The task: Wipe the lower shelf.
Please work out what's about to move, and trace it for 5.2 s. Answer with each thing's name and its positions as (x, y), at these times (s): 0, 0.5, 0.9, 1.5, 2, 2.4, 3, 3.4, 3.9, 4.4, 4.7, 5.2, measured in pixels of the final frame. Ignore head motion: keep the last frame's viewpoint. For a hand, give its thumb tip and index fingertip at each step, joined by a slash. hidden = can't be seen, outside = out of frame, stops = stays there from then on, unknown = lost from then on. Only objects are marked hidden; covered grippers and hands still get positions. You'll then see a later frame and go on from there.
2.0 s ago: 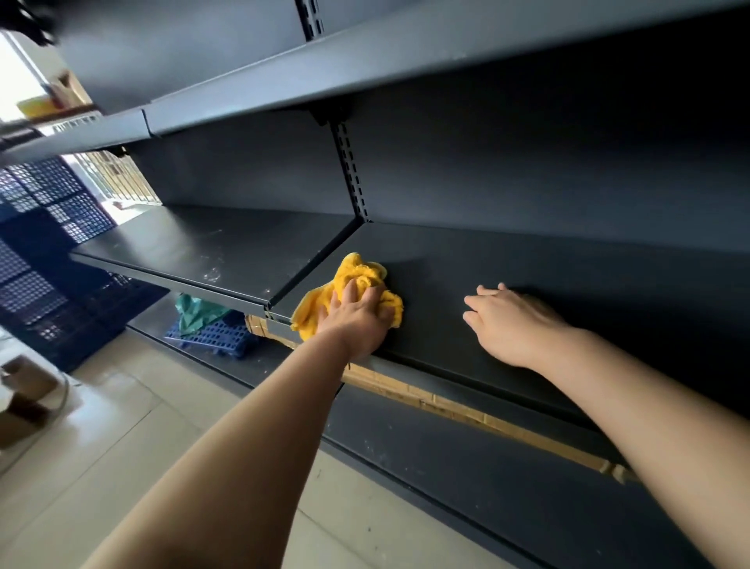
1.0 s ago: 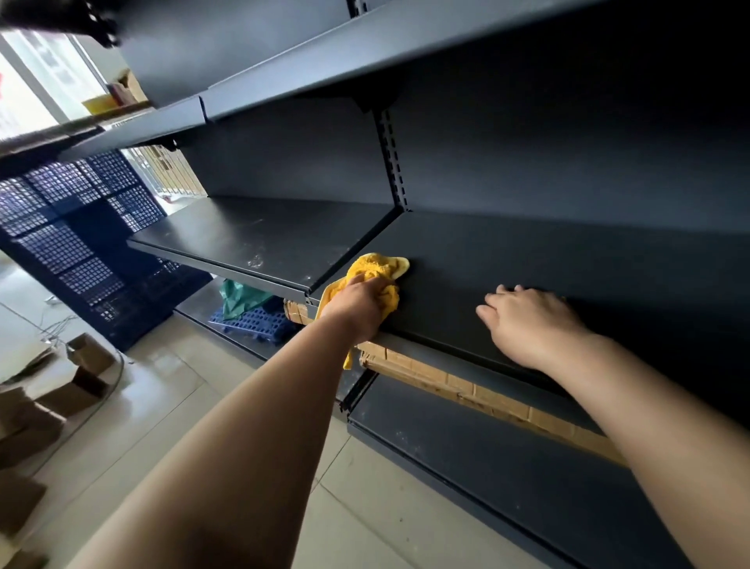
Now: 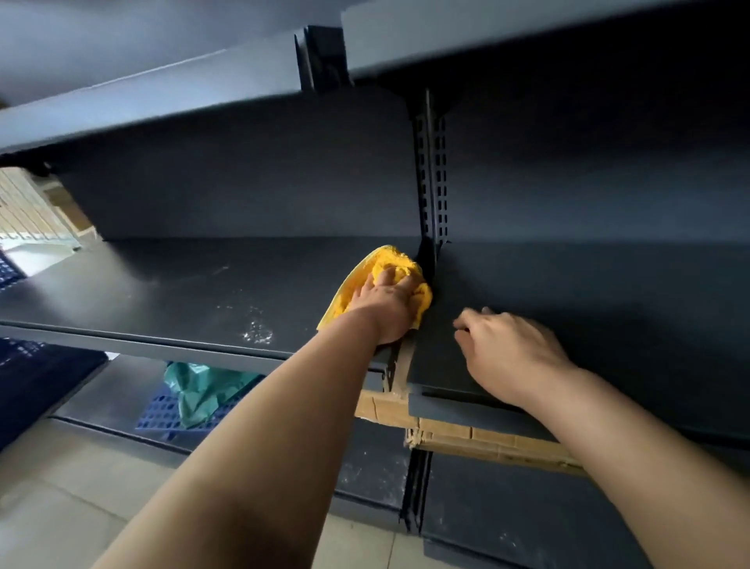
yellow cleaning cloth: (381, 285) (361, 297) (370, 266) (281, 300) (306, 308) (235, 319) (243, 324) (232, 295) (237, 263) (158, 317) (188, 290) (225, 287)
left hand: (414, 299)/(415, 272) (299, 282)/(314, 278) (262, 292)/(277, 283) (216, 284)/(226, 273) (211, 317)/(230, 305) (166, 331)/(189, 321) (166, 327)/(185, 318) (159, 309)/(163, 310) (144, 281)/(151, 285) (108, 283)/(125, 283) (90, 274)/(111, 269) (251, 277)/(256, 270)
right hand: (457, 321)/(456, 318) (336, 311)/(359, 271) (377, 271)/(366, 249) (284, 308)/(277, 294) (313, 312)/(295, 296) (215, 323)/(236, 305) (224, 334)/(253, 300) (217, 299)/(236, 275) (238, 268)/(237, 250) (158, 317)/(156, 311) (189, 267)/(191, 269) (270, 261)/(260, 256)

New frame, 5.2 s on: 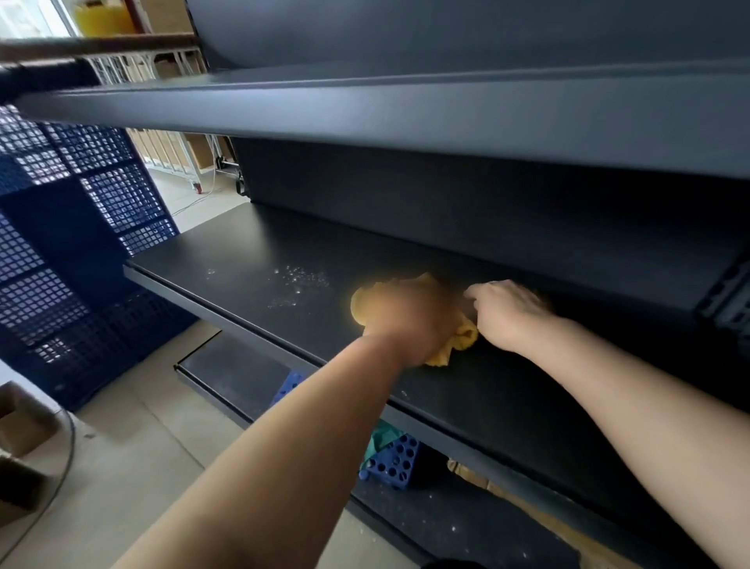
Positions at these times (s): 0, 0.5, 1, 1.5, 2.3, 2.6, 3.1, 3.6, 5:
yellow cleaning cloth: (415, 317) (304, 311) (372, 350) (303, 303) (301, 243) (273, 235) (225, 233) (265, 264) (204, 272)
left hand: (459, 318)/(451, 301) (338, 307)/(329, 289) (423, 363)/(411, 327) (341, 302)/(335, 281) (326, 242)/(324, 231) (295, 231)/(294, 222) (243, 228)/(241, 218) (290, 263)/(290, 243) (232, 265)/(225, 254)
right hand: (486, 304)/(463, 287) (446, 321)/(430, 311) (437, 317)/(423, 302) (386, 307)/(378, 289) (329, 270)/(333, 262) (300, 258)/(309, 253) (306, 259)/(302, 233) (309, 254)/(310, 236) (293, 271)/(286, 259)

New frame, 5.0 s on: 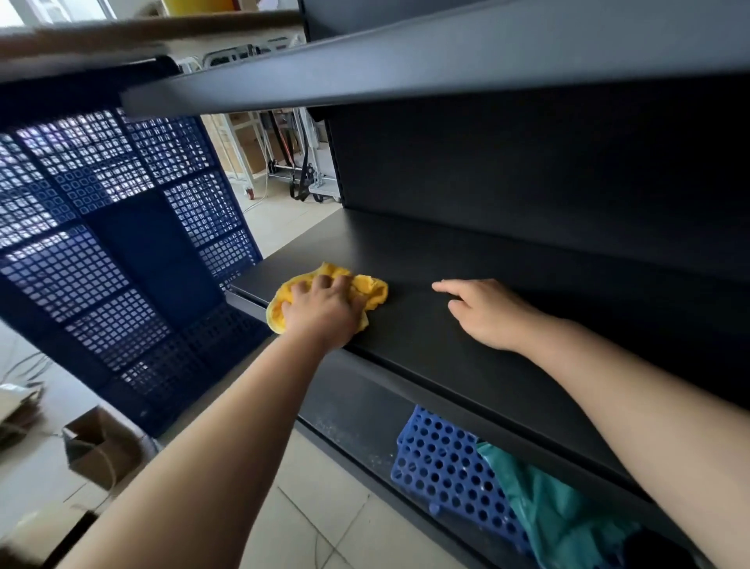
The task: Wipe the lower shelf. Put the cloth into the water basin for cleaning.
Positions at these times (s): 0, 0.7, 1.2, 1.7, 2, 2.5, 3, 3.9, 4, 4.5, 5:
yellow cleaning cloth: (327, 298) (582, 371) (544, 320) (438, 283) (562, 292) outside (690, 434) outside outside hidden hidden
left hand: (363, 290)/(346, 274) (657, 372)/(602, 328) (598, 321)/(558, 292) (483, 292)/(453, 259) (608, 308)/(585, 262) outside outside/(725, 405) outside outside unknown
right hand: (453, 298)/(433, 281) outside/(693, 335) outside/(744, 341) (710, 346)/(679, 314) outside outside outside outside unknown

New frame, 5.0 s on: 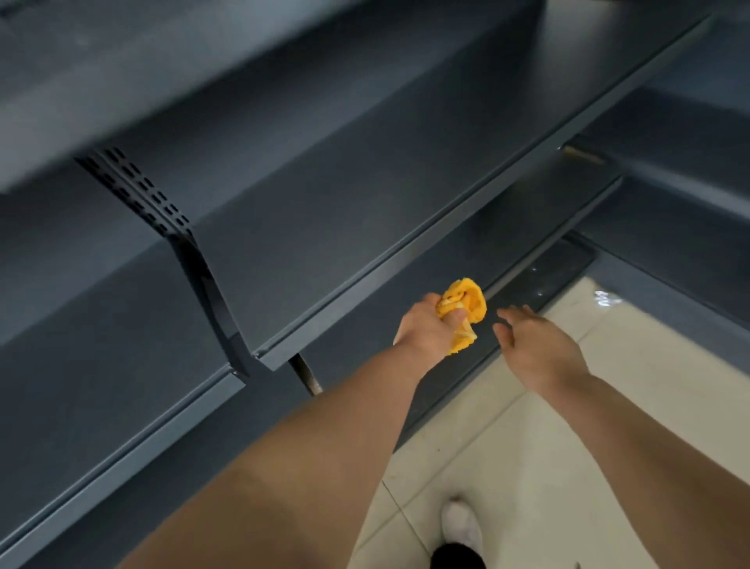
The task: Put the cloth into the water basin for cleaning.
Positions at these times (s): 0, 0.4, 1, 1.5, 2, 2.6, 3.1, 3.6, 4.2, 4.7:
yellow cleaning cloth: (457, 313) (497, 171) (473, 307) (692, 51) outside outside outside outside outside outside
left hand: (462, 307)/(446, 303) (526, 133)/(464, 159) unknown
right hand: (501, 319)/(499, 303) (565, 163)/(562, 124) unknown

